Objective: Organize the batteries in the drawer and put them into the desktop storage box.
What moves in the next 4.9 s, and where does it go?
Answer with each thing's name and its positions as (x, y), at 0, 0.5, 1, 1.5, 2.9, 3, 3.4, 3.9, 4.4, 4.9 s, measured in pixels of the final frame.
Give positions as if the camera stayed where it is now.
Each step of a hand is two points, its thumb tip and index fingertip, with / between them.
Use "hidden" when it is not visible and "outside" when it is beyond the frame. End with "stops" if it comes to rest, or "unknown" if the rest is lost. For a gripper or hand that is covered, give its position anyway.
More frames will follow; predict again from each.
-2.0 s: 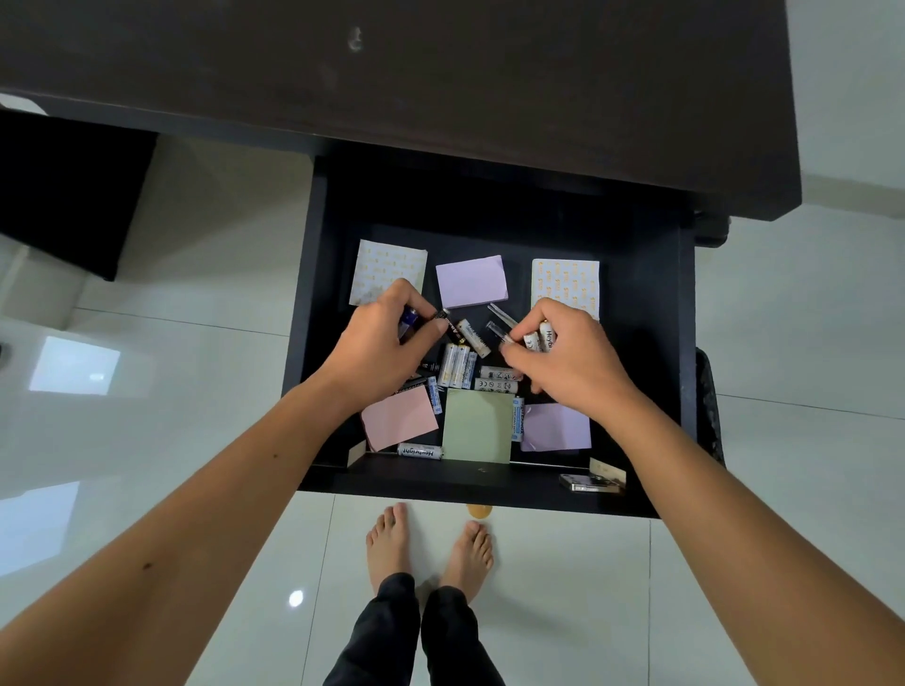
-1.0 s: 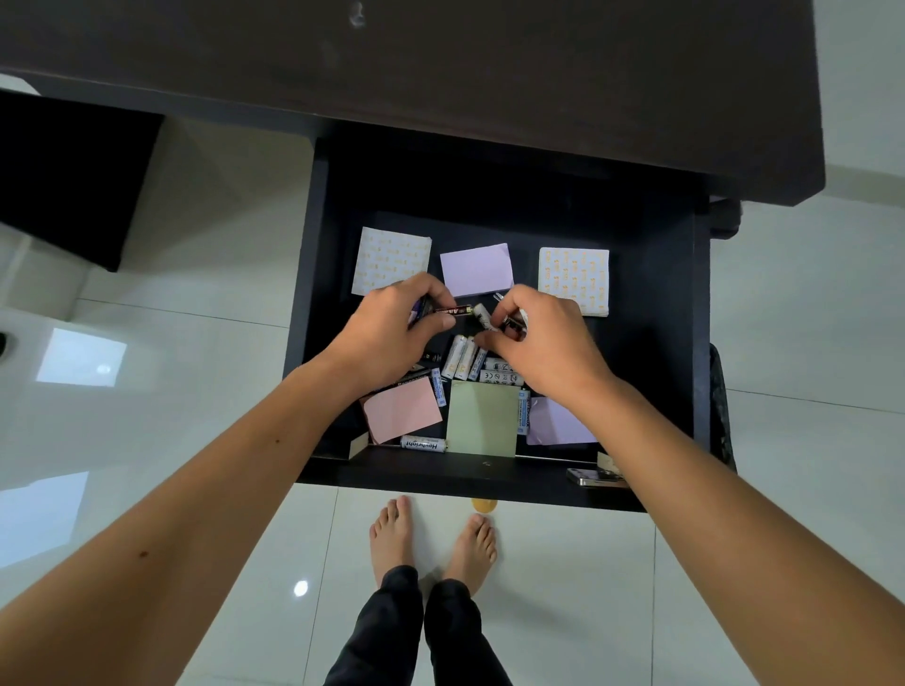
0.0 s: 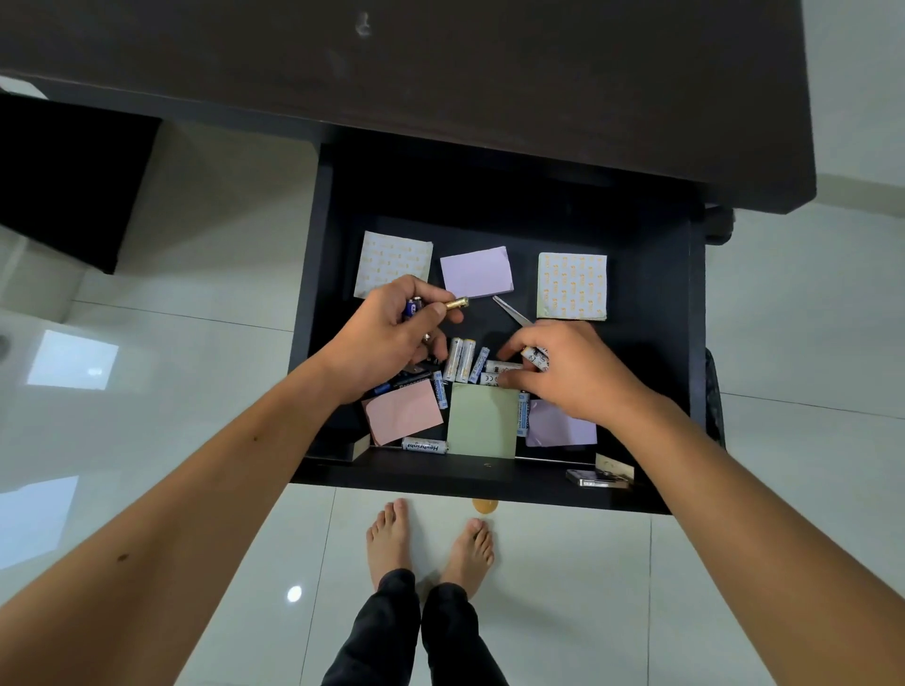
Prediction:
bunch of blue, black and white batteries: (416, 307) (415, 314) (423, 337) (426, 331) (428, 315) (429, 313) (418, 314) (435, 332) (457, 344) (463, 351)
bunch of mostly white batteries: (534, 356) (541, 354) (524, 372) (538, 354) (540, 352) (546, 359) (560, 371) (551, 390) (567, 373) (568, 371)
left hand: (440, 308)/(446, 309) (451, 312)/(469, 313) (463, 336)/(443, 337) (471, 353)/(456, 325) (455, 302)/(452, 323) (451, 296)/(454, 320) (456, 301)/(445, 324) (486, 349)/(459, 339) (497, 355)/(465, 356) (490, 366)/(470, 359)
right hand: (498, 383)/(499, 359) (515, 363)/(500, 351) (501, 383)/(495, 369) (522, 362)/(499, 335) (505, 367)/(500, 353) (516, 365)/(497, 349) (518, 406)/(516, 387) (517, 427)/(517, 410) (522, 407)/(530, 390) (537, 385)/(528, 374)

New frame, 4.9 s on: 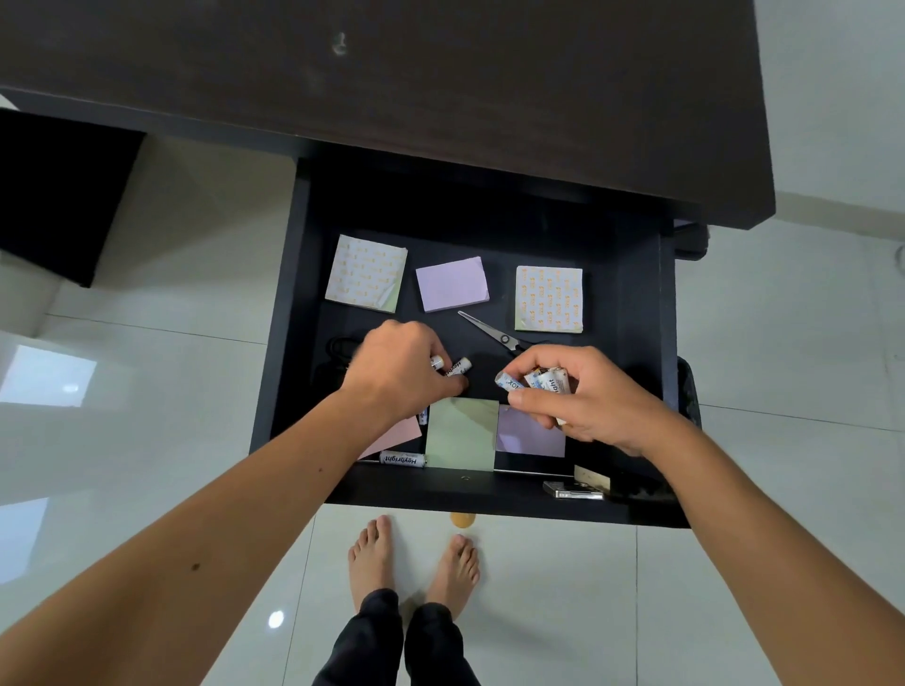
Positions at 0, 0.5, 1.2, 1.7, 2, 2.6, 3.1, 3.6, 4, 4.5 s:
bunch of blue, black and white batteries: (441, 364) (418, 340) (313, 329) (324, 348) (351, 354) (377, 375) (339, 354) (340, 343) (363, 361) (354, 352)
bunch of mostly white batteries: (544, 382) (544, 382) (440, 367) (442, 365) (441, 363) (489, 366) (452, 386) (460, 379) (461, 408) (435, 432)
left hand: (468, 378)/(449, 371) (441, 356)/(428, 368) (363, 336)/(359, 329) (380, 350)/(371, 359) (408, 376)/(393, 364) (394, 399)/(391, 377) (395, 353)/(383, 346) (378, 346)/(398, 333) (413, 388)/(385, 372) (402, 370)/(400, 364)
right hand: (514, 397)/(505, 386) (512, 398)/(489, 367) (403, 403)/(400, 372) (410, 382)/(412, 373) (413, 378)/(414, 369) (448, 383)/(460, 374) (413, 426)/(419, 382) (423, 414)/(441, 394) (437, 440)/(441, 428) (401, 457)/(411, 444)

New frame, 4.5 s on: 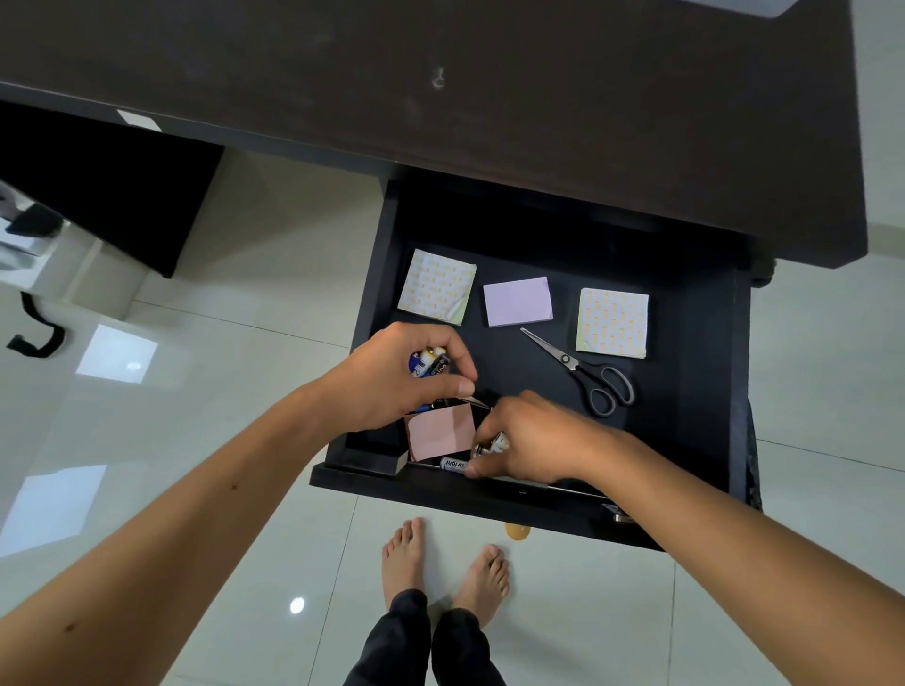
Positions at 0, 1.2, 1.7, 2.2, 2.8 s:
bunch of blue, black and white batteries: (428, 362) (278, 368) (295, 363) (305, 349) (295, 203)
bunch of mostly white batteries: (493, 444) (458, 398) (461, 397) (472, 379) (473, 209)
left hand: (472, 383)/(471, 377) (334, 365)/(328, 375) (347, 361)/(341, 371) (357, 354)/(350, 360) (359, 212)/(353, 217)
right hand: (461, 465)/(468, 453) (436, 416)/(434, 399) (445, 411)/(446, 403) (440, 404)/(439, 382) (428, 245)/(434, 223)

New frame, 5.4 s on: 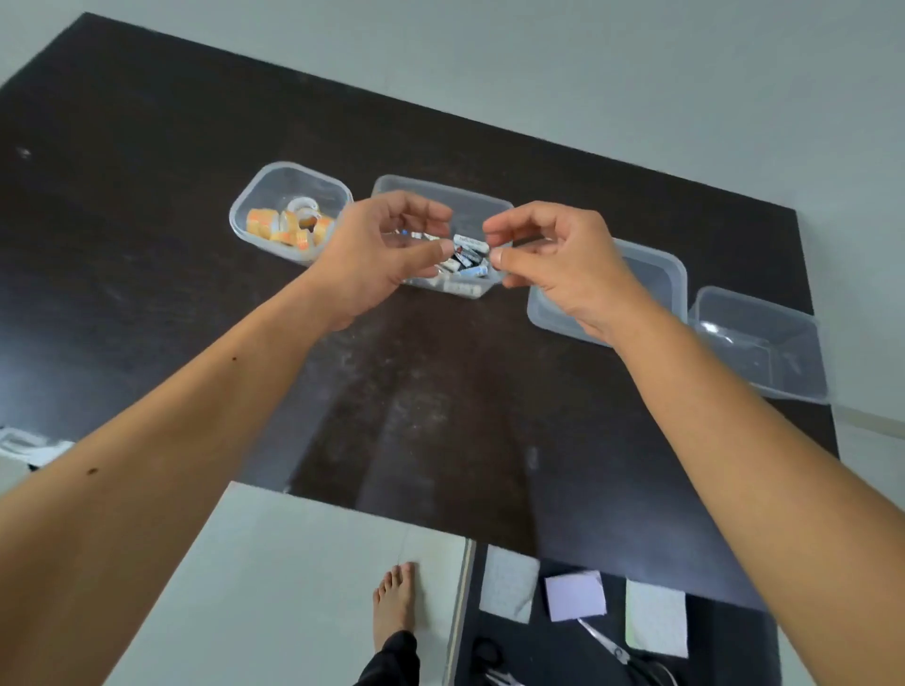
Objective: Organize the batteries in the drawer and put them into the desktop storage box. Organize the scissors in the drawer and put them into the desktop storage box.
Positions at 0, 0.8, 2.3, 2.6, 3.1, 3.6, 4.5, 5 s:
large scissors with black-and-gray handles: hidden outside (630, 670) (643, 685) outside (676, 533) (666, 323) (634, 282)
small black-handled scissors: hidden outside (510, 672) (520, 662) (553, 651) (535, 506) (578, 277) (561, 291)
left hand: (447, 254)/(442, 226) (572, 659)/(569, 622) (523, 684)/(541, 671) (538, 685)/(548, 679) (588, 671)/(584, 650) (575, 554)/(557, 523) (602, 274)/(606, 253) (577, 239)/(582, 218)
right hand: (494, 257)/(488, 231) (658, 666)/(653, 635) outside/(640, 673) outside outside (714, 546)/(723, 508) (715, 312)/(730, 289) (678, 275)/(696, 257)

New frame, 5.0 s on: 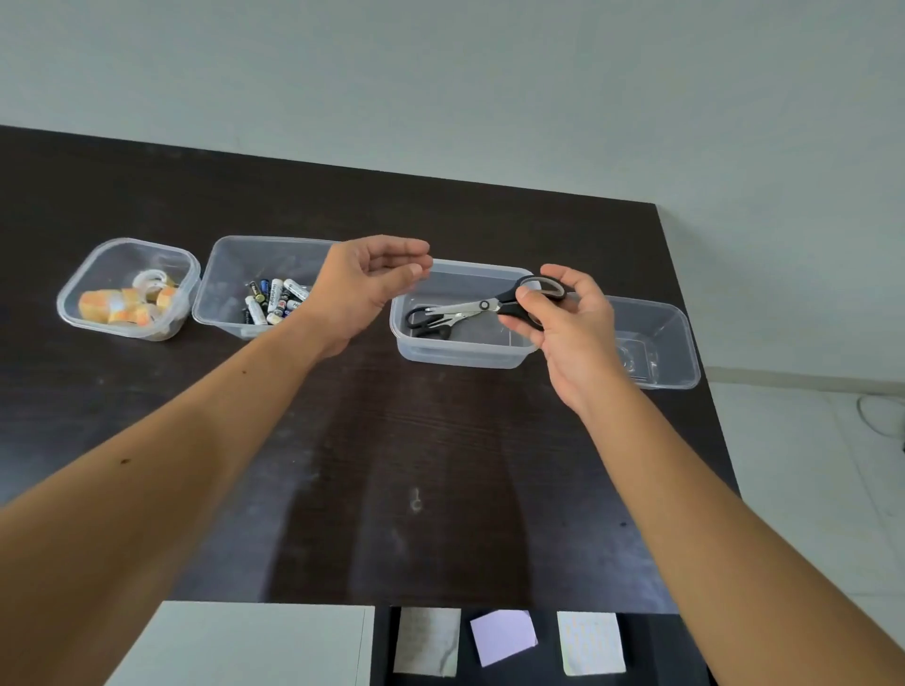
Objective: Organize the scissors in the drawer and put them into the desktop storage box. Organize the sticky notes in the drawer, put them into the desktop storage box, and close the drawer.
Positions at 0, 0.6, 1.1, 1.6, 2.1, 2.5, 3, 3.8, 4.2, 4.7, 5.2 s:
large scissors with black-and-gray handles: (499, 304) (475, 327) (475, 327) (475, 327) (475, 327) hidden hidden hidden hidden hidden hidden
orange-patterned sticky note pad: (591, 644) (591, 644) (591, 644) (591, 644) (587, 633) (588, 677) outside outside outside outside outside
pale patterned sticky note pad: (427, 642) (427, 642) (427, 642) (427, 642) (427, 642) (427, 642) (427, 642) (430, 636) (433, 656) (507, 656) outside
left hand: (416, 276)/(421, 254) (403, 278)/(407, 259) (455, 414)/(457, 388) outside/(480, 655) (460, 672)/(456, 637) outside/(479, 655) outside outside outside outside outside/(493, 654)
right hand: (519, 295)/(536, 274) (506, 281)/(511, 266) (553, 426)/(554, 404) outside/(624, 664) (579, 662)/(587, 596) (578, 679)/(573, 638) outside/(504, 681) (449, 644)/(458, 580) (454, 643)/(461, 620) (535, 634)/(538, 618) (555, 672)/(553, 649)

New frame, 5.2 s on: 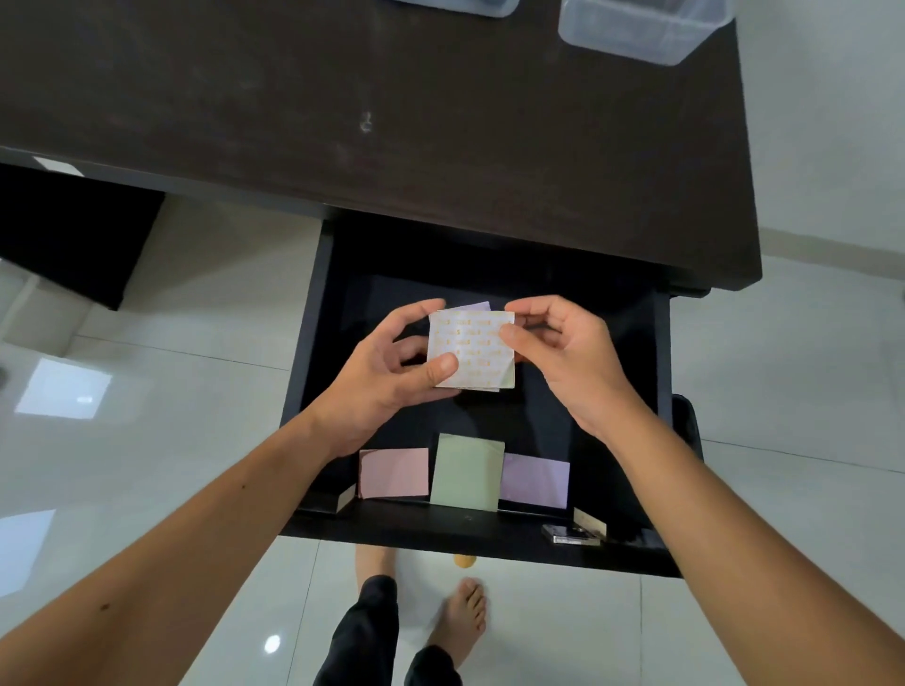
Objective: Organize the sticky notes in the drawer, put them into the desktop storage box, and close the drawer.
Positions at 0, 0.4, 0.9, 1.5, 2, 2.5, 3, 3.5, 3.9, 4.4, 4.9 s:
pale patterned sticky note pad: (471, 348) (443, 359) (427, 355) (430, 358) hidden hidden hidden hidden hidden hidden hidden
green sticky note pad: (467, 472) (467, 472) (467, 471) (485, 410) (455, 360) (441, 365) (443, 364) (462, 380) stops
light purple sticky note pad: (471, 307) (471, 307) (471, 307) (471, 307) (471, 307) (469, 321) (506, 319) (458, 344) stops
left hand: (456, 369)/(441, 310) (443, 407)/(435, 320) (436, 398)/(424, 318) (424, 378)/(430, 323) (440, 374)/(436, 323) (428, 378)/(428, 325) (432, 381)/(427, 329) (453, 391)/(436, 330) (451, 372)/(438, 323) stops
right hand: (505, 332)/(507, 313) (486, 339)/(485, 324) (478, 462)/(471, 428) (506, 404)/(502, 378) (467, 345)/(464, 322) (480, 341)/(487, 308) (533, 328)/(535, 307) (488, 338)/(479, 316) (489, 341)/(482, 316) (515, 485)/(501, 450) (521, 459)/(512, 450)

